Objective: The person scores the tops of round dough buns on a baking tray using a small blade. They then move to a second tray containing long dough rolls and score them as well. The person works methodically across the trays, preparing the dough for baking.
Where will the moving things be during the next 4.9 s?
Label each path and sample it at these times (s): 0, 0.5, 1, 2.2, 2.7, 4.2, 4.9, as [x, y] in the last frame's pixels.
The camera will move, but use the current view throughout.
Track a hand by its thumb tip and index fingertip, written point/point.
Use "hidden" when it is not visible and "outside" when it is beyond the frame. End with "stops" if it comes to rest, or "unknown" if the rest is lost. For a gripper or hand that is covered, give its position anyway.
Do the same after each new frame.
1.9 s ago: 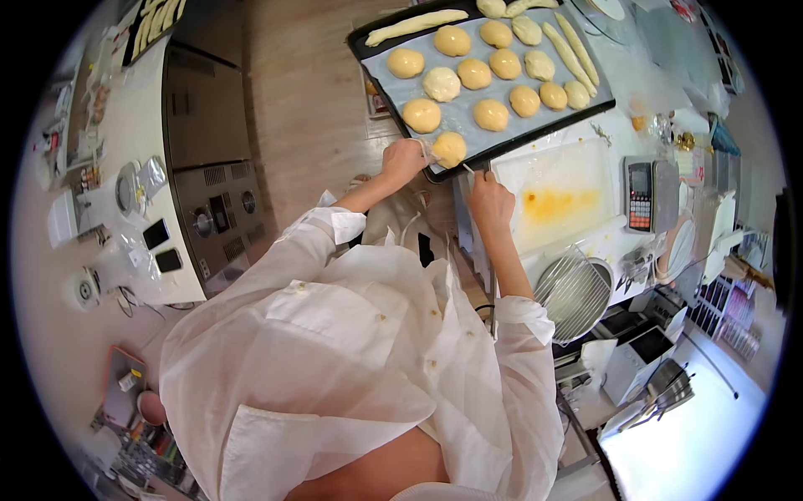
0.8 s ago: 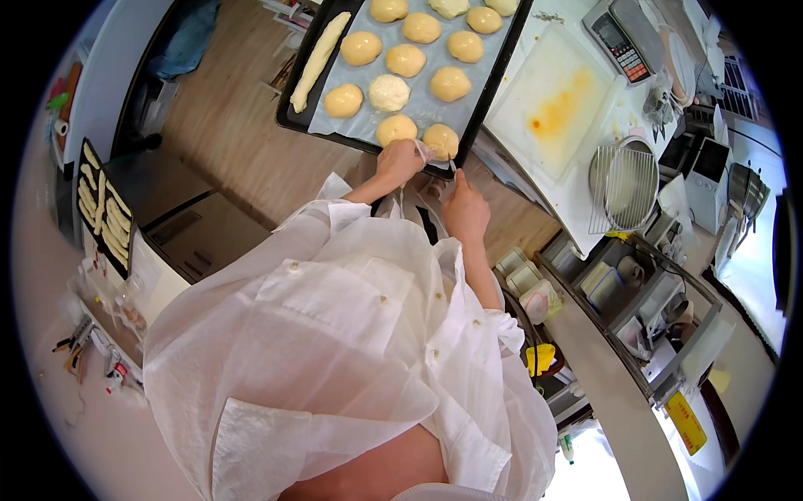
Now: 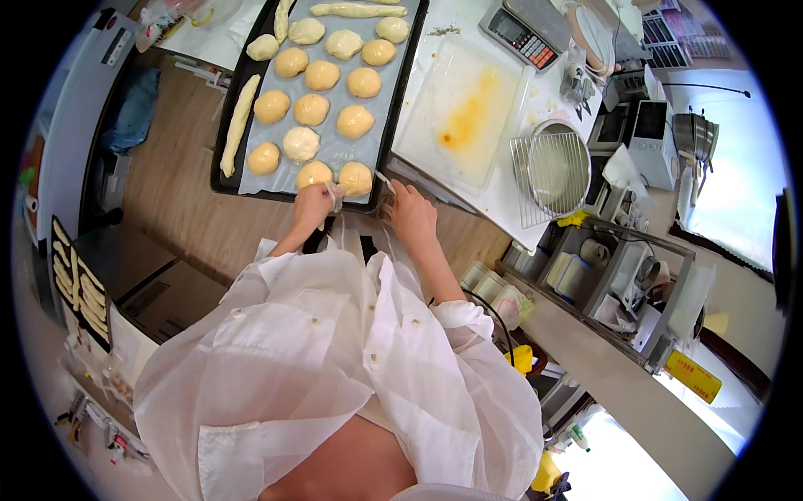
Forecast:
small scoring blade: [383, 179] [406, 150] [365, 122] [367, 126] [364, 142] [363, 188] [370, 198]
crumpled piece of clear plastic: [335, 193] [299, 162] [340, 129] [342, 126] [346, 125] [342, 176] [344, 173]
left hand: [342, 189]/[333, 195] [307, 159]/[304, 161] [345, 131]/[341, 132] [345, 123]/[340, 126] [351, 122]/[344, 126] [340, 186]/[337, 186] [341, 183]/[337, 184]
right hand: [397, 199]/[396, 181] [421, 163]/[418, 155] [377, 130]/[377, 132] [382, 141]/[383, 142] [370, 160]/[373, 164] [369, 210]/[371, 204] [381, 213]/[380, 204]

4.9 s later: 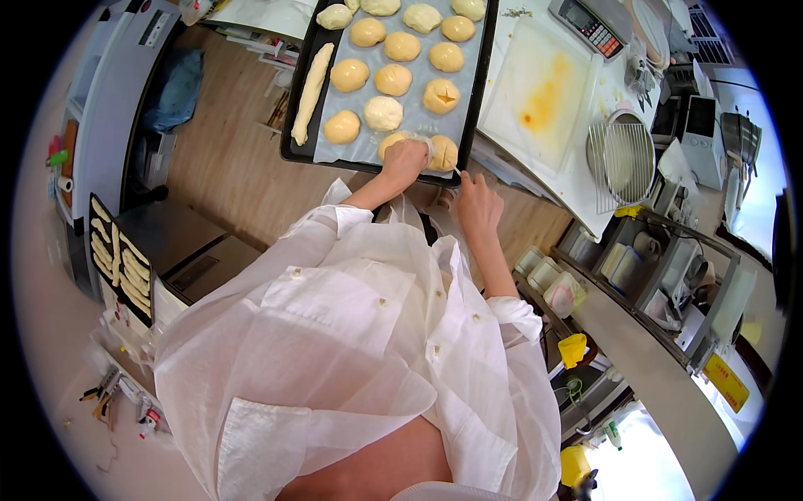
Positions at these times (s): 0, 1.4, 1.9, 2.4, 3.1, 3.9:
small scoring blade: [457, 172] [405, 151] [446, 158] [420, 161] [410, 185] [422, 163]
crumpled piece of clear plastic: [427, 145] [375, 157] [382, 152] stops
left hand: [424, 155]/[419, 156] [374, 164]/[369, 162] [382, 162]/[378, 161] stops
right hand: [468, 187]/[467, 178] [422, 160]/[421, 159] [453, 169]/[451, 161] [424, 177]/[426, 182] [420, 198]/[421, 196] [441, 175]/[438, 168]

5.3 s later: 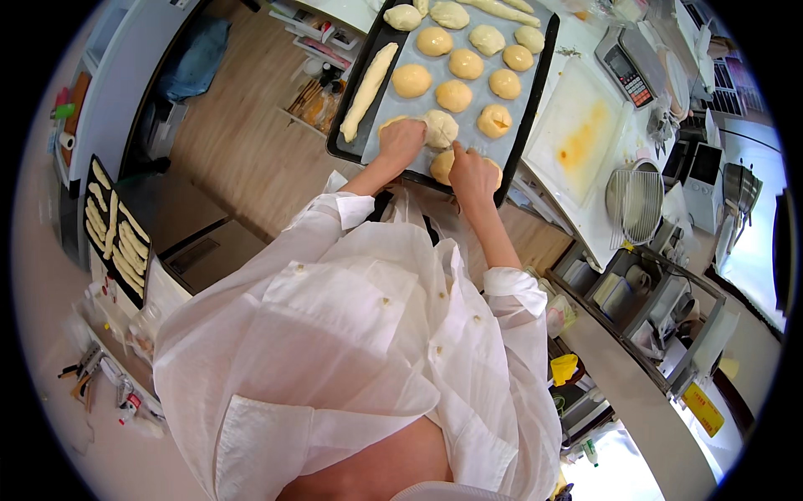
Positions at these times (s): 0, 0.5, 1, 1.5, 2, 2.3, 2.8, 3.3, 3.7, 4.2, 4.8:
small scoring blade: [450, 139] [468, 141] [461, 143] [452, 150] [473, 107] [463, 106] [463, 98] [481, 113] [473, 103] [466, 99] [463, 105]
crumpled piece of clear plastic: [425, 129] [424, 127] [426, 129] [425, 128] [424, 95] [440, 93] stops
left hand: [420, 131]/[417, 134] [416, 133]/[415, 135] [415, 134]/[415, 137] [418, 133]/[415, 136] [423, 99]/[419, 103] [437, 98]/[435, 102] [431, 101]/[430, 105] [433, 103]/[431, 105] [441, 99]/[438, 99] stops
right hand: [459, 159]/[455, 147] [477, 158]/[475, 147] [474, 157]/[475, 158] [458, 166]/[460, 166] [477, 125]/[479, 125] [468, 122]/[468, 126] [475, 116]/[469, 108] [499, 129]/[493, 117] [487, 118]/[482, 108] [471, 114]/[473, 116] [466, 126]/[467, 126]

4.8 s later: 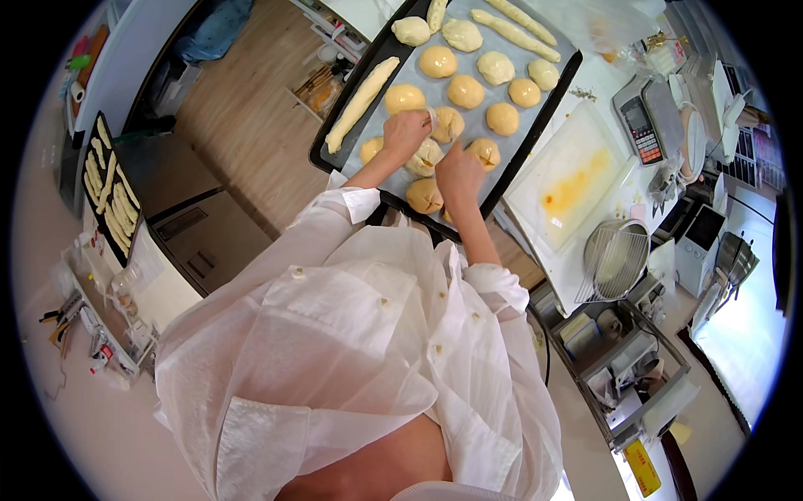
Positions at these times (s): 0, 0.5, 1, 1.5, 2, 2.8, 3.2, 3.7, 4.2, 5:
small scoring blade: [453, 135] [445, 148] [461, 133] [413, 114] [412, 113] [421, 115] [481, 98] [475, 104] [501, 108] [449, 59]
crumpled piece of clear plastic: [430, 119] [430, 120] [390, 100] [381, 105] [381, 104] [380, 104] [443, 83] [445, 88] [444, 89] [405, 63]
left hand: [433, 123]/[428, 121] [431, 123]/[427, 121] [400, 102]/[398, 96] [390, 105]/[382, 103] [390, 103]/[383, 104] [386, 102]/[380, 101] [441, 90]/[437, 91] [446, 92]/[441, 92] [442, 93]/[436, 96] [408, 66]/[407, 62]
right hand: [451, 157]/[453, 157] [450, 167]/[452, 165] [468, 152]/[467, 150] [416, 132]/[420, 132] [423, 135]/[418, 123] [445, 132]/[434, 116] [483, 110]/[485, 114] [483, 128]/[478, 109] [516, 128]/[505, 111] [453, 78]/[456, 79]

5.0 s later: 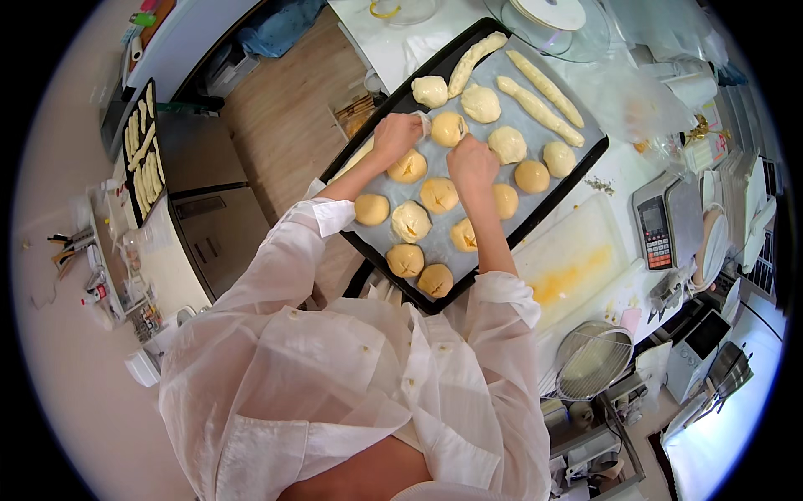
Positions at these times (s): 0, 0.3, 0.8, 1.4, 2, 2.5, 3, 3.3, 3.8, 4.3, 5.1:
small scoring blade: [463, 129] [448, 152] [460, 144] [462, 128] [433, 115] [463, 112] [492, 115] [484, 133] [518, 136] [517, 160] [533, 173]
crumpled piece of clear plastic: [422, 123] [427, 128] [429, 129] [416, 114] [412, 100] [415, 100] [447, 95] [466, 104] [467, 107] [493, 140] [494, 136]
left hand: [424, 127]/[424, 122] [428, 132]/[427, 132] [430, 133]/[430, 134] [418, 118]/[418, 117] [415, 105]/[415, 106] [414, 104]/[413, 108] [445, 99]/[442, 102] [464, 109]/[461, 110] [462, 111]/[457, 114] [490, 143]/[485, 144] [490, 140]/[485, 142]
right hand: [461, 150]/[466, 151] [445, 172]/[449, 170] [470, 170]/[467, 153] [470, 151]/[469, 140] [436, 134]/[439, 132] [474, 134]/[470, 120] [490, 136]/[494, 136] [485, 152]/[486, 149] [524, 153]/[523, 146] [517, 176]/[519, 181] [538, 197]/[539, 180]

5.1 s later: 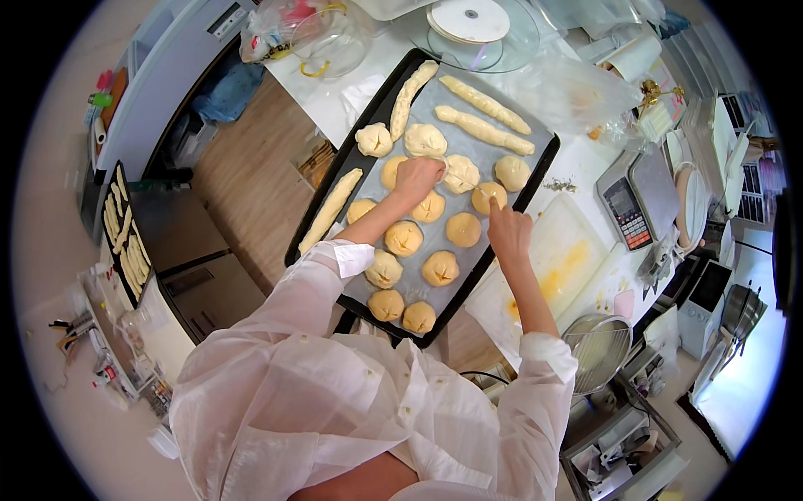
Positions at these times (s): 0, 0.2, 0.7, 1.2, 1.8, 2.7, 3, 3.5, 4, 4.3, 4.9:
small scoring blade: [487, 194] [511, 210] [493, 238] [502, 212] [499, 214] [518, 200] [520, 186] [527, 164] [480, 124] [509, 142] [522, 147]
crumpled piece of clear plastic: [443, 167] [442, 169] [470, 194] [471, 192] [469, 192] [497, 168] [494, 167] [461, 135] [445, 112] [448, 114] [465, 122]
left hand: [439, 172]/[435, 174] [440, 173]/[435, 175] [470, 199]/[465, 199] [469, 199]/[464, 202] [468, 198]/[464, 200] [497, 173]/[492, 174] [495, 171]/[490, 172] [459, 135]/[457, 138] [439, 116]/[437, 118] [448, 119]/[442, 121] [459, 127]/[455, 129]
right hand: [497, 216]/[495, 199] [513, 227]/[515, 216] [499, 251]/[499, 248] [520, 232]/[514, 218] [504, 233]/[507, 230] [522, 220]/[522, 209] [530, 204]/[528, 201] [534, 179]/[531, 170] [495, 134]/[496, 136] [525, 154]/[520, 145] [539, 161]/[531, 150]

